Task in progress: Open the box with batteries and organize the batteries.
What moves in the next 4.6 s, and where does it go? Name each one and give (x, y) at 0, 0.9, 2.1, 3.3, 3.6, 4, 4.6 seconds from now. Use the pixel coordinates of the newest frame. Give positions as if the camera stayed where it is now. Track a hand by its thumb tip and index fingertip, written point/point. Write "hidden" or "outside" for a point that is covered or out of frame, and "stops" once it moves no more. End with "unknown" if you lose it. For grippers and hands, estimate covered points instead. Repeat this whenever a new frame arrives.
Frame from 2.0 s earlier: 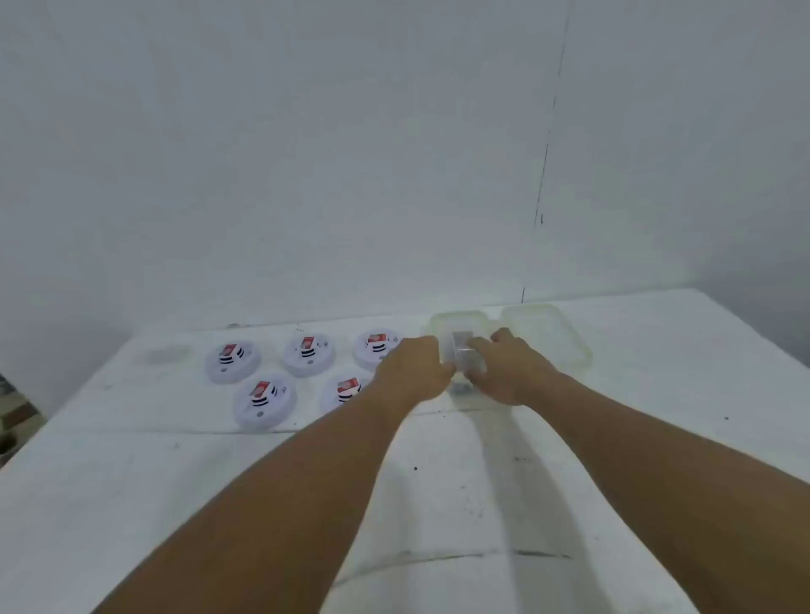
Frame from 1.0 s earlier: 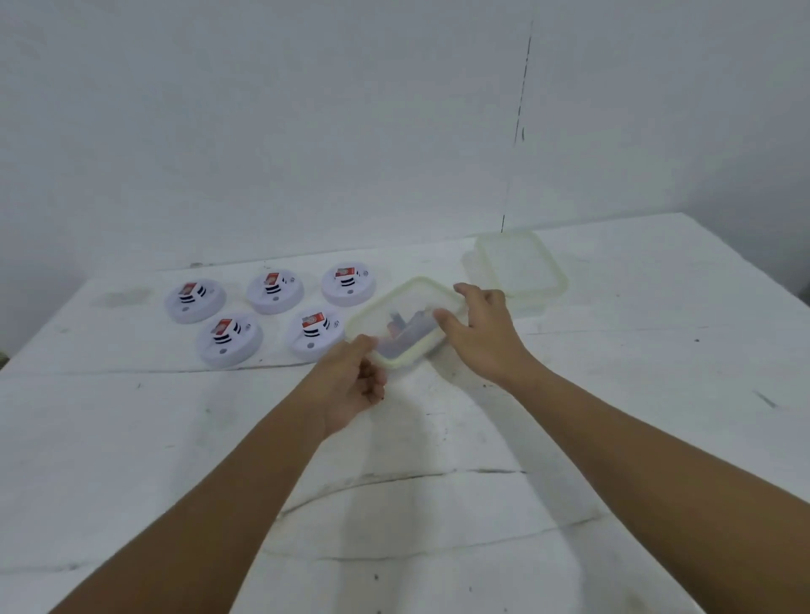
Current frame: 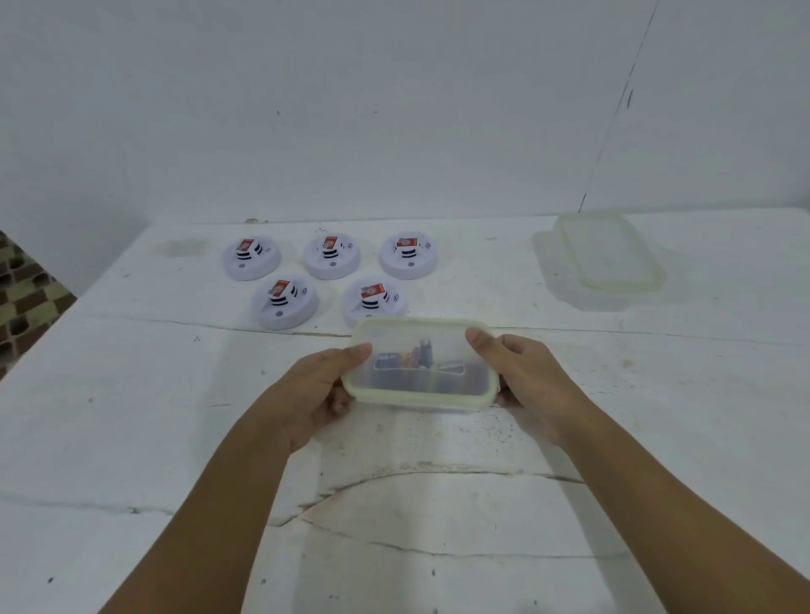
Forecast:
clear plastic box of batteries: (423, 372) (423, 372) (431, 384) (425, 387) (428, 397) (419, 387) (370, 360)
green-rimmed battery box lid: (421, 362) (422, 363) (431, 370) (428, 373) (430, 327) (514, 314) (474, 371)
left hand: (369, 346)/(367, 363) (372, 352)/(365, 356) (413, 349)/(407, 357) (358, 345)/(389, 371) (383, 360)/(398, 379) (384, 364)/(379, 374) (326, 341)/(306, 348)
right hand: (469, 328)/(482, 357) (469, 330)/(480, 353) (450, 348)/(444, 371) (452, 339)/(490, 369) (453, 288)/(488, 313) (492, 291)/(512, 297) (437, 347)/(440, 370)

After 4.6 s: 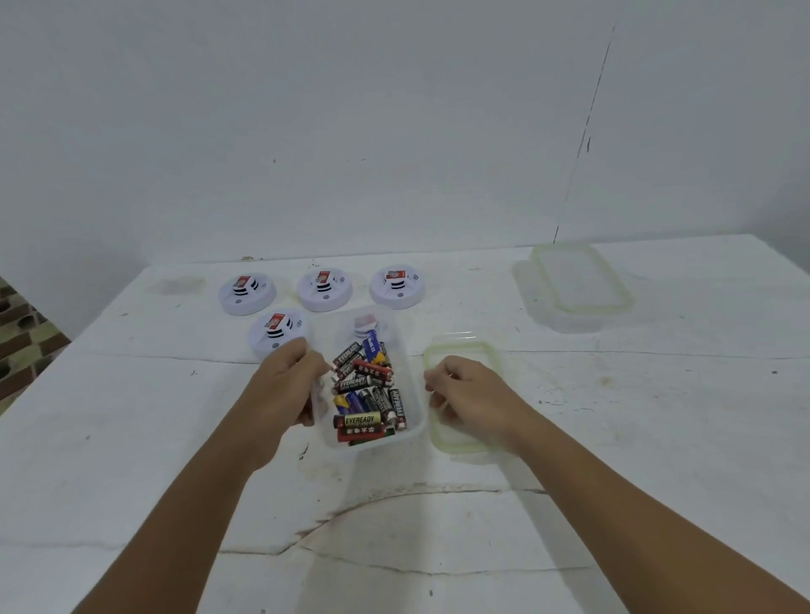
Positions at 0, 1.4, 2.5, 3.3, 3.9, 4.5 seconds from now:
clear plastic box of batteries: (364, 386) (469, 353) (472, 290) stops
green-rimmed battery box lid: (463, 394) (475, 376) (476, 308) stops
empty clear plastic box: (576, 289) (576, 289) (576, 289) (580, 293) (593, 321) (451, 398)
green-rimmed empty box lid: (581, 279) (581, 279) (581, 279) (585, 281) (597, 310) (452, 389)
left hand: (323, 369)/(304, 376) (455, 344)/(455, 369) (471, 287)/(444, 304) (575, 293)/(567, 322) (562, 320)/(560, 328) (391, 367)/(391, 382)
right hand: (428, 371)/(431, 393) (514, 327)/(501, 350) (517, 306)/(534, 291) (597, 298)/(587, 283) (630, 288)/(645, 278) (499, 364)/(519, 386)

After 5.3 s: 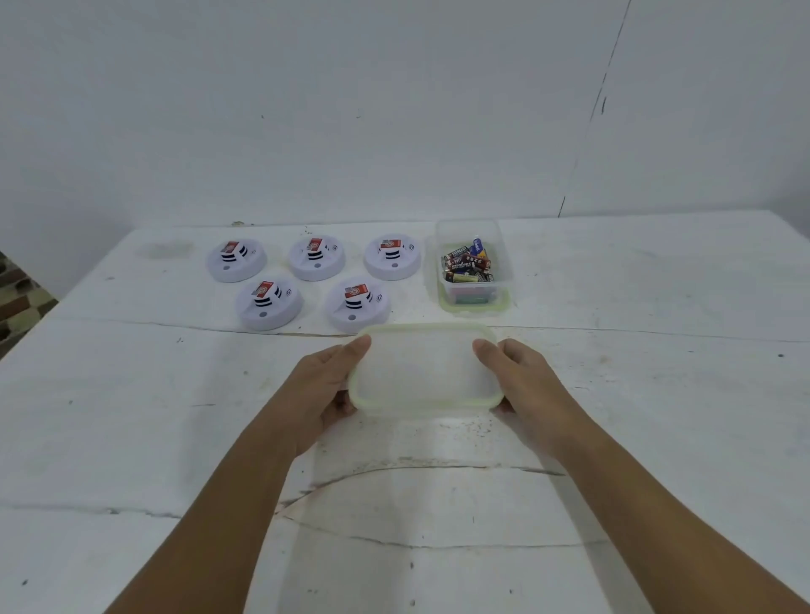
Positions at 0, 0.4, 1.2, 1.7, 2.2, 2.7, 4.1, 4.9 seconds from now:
empty clear plastic box: (425, 376) (426, 376) (427, 380) (422, 386) (421, 387) (422, 387) (385, 351) (464, 374)
green-rimmed empty box lid: (425, 367) (426, 367) (425, 370) (421, 377) (421, 378) (421, 378) (456, 395) (465, 395)
left hand: (371, 334)/(379, 354) (365, 342)/(375, 357) (395, 392)/(395, 423) (387, 355)/(392, 371) (382, 355)/(392, 367) (384, 354)/(392, 369) (346, 329)/(341, 308) (428, 341)/(397, 343)
right hand: (477, 339)/(492, 364) (469, 338)/(475, 355) (472, 306)/(464, 328) (438, 347)/(447, 371) (437, 350)/(436, 371) (440, 344)/(445, 373) (437, 350)/(442, 371) (502, 318)/(495, 370)

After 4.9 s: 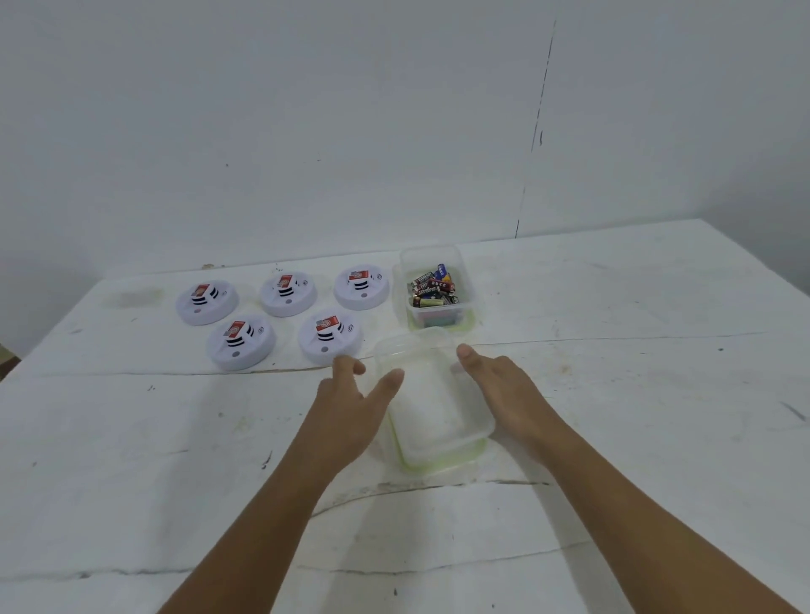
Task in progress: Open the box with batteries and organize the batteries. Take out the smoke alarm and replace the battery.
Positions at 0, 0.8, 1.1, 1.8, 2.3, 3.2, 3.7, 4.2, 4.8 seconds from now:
empty clear plastic box: (434, 395) (550, 357) (561, 310) (538, 273) stops
green-rimmed empty box lid: (438, 415) (549, 374) (558, 323) (538, 288) stops
round white smoke alarm: (330, 335) (330, 335) (330, 335) (330, 335) (330, 335) (344, 352) (339, 366) (346, 365) (350, 367)
white smoke alarm back plate: hidden hidden hidden hidden hidden (346, 351) (340, 365) (346, 364) (353, 366)
left hand: (396, 366)/(368, 371) (545, 349)/(513, 383) (551, 311)/(546, 324) (542, 276)/(515, 284) (398, 308)/(399, 308) (323, 339)/(366, 337) (319, 330)/(357, 332) (323, 330)/(361, 336) (330, 330)/(369, 341)
right hand: (463, 338)/(465, 388) (617, 322)/(588, 371) (610, 302)/(598, 333) (576, 272)/(576, 266) (453, 318)/(447, 315) (352, 358)/(360, 335) (336, 384)/(350, 336) (337, 381)/(351, 336) (339, 385)/(359, 339)

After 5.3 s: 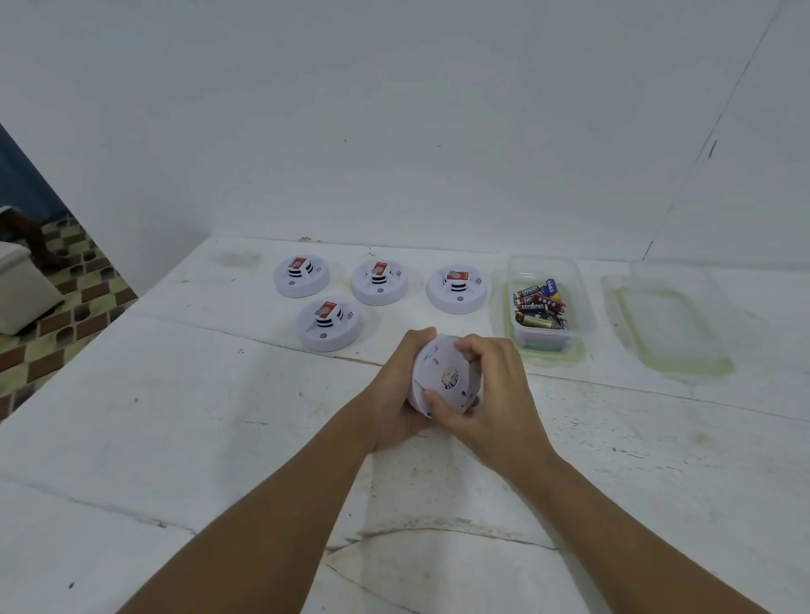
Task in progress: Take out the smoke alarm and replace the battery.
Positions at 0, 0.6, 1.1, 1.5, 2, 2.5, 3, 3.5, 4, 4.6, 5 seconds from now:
round white smoke alarm: (443, 376) (440, 375) (411, 361) (412, 362) (416, 362) (419, 365) stops
white smoke alarm back plate: (448, 376) (447, 374) (479, 363) (480, 387) (473, 391) stops
blue and yellow batteries: hidden hidden (428, 367) (429, 366) (434, 370) (436, 371) stops
left hand: (433, 333)/(472, 359) (434, 332)/(467, 352) (390, 328)/(431, 337) (394, 326)/(434, 335) (402, 326)/(441, 337) (404, 328)/(444, 343) stops
right hand: (427, 393)/(454, 343) (425, 397)/(450, 346) (464, 372)/(483, 326) (455, 376)/(464, 346) (424, 381)/(432, 348) (424, 387)/(437, 352) (429, 387)/(432, 370) (428, 382)/(431, 364) (429, 381)/(430, 365) (433, 385)/(438, 375) (431, 386)/(436, 367)

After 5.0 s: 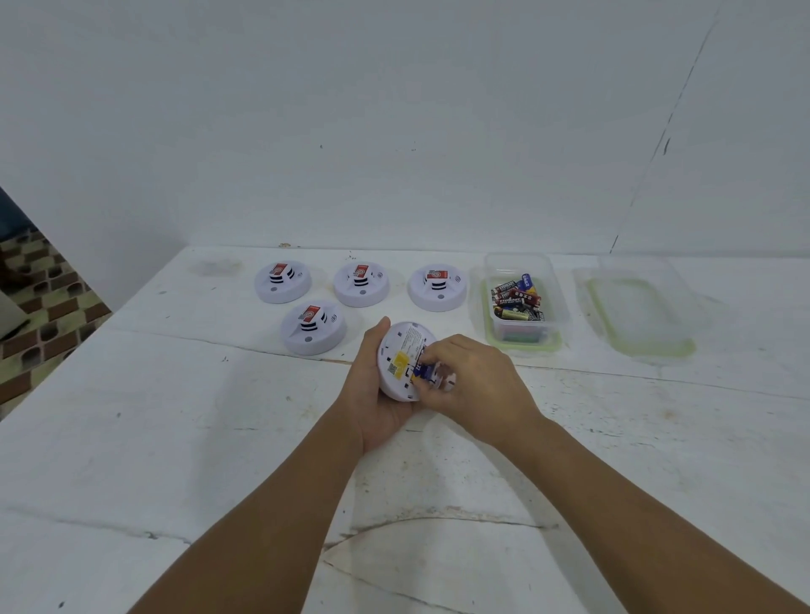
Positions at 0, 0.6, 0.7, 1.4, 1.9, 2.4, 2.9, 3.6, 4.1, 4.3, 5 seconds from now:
round white smoke alarm: (410, 362) (411, 360) (411, 360) (409, 361) (411, 362) (410, 360) (410, 361) (410, 360) (410, 362) (412, 362) (457, 318)
blue and yellow batteries: (427, 370) (429, 369) (429, 369) (428, 367) (429, 368) (429, 368) (424, 367) (438, 365) (441, 365) (445, 362) (556, 305)
left hand: (391, 323)/(432, 340) (393, 321)/(434, 338) (392, 322)/(435, 340) (390, 325)/(435, 343) (391, 323)/(429, 340) (393, 321)/(432, 339) (393, 322)/(431, 341) (388, 324)/(429, 339) (390, 325)/(433, 342) (391, 324)/(432, 340) (441, 274)/(466, 284)
right hand: (417, 382)/(421, 363) (416, 377)/(422, 365) (416, 378)/(423, 364) (415, 381)/(428, 353) (416, 377)/(419, 358) (422, 379)/(428, 374) (425, 384)/(413, 366) (425, 365)/(434, 362) (419, 370)/(441, 364) (427, 359)/(443, 358) (547, 296)/(538, 301)

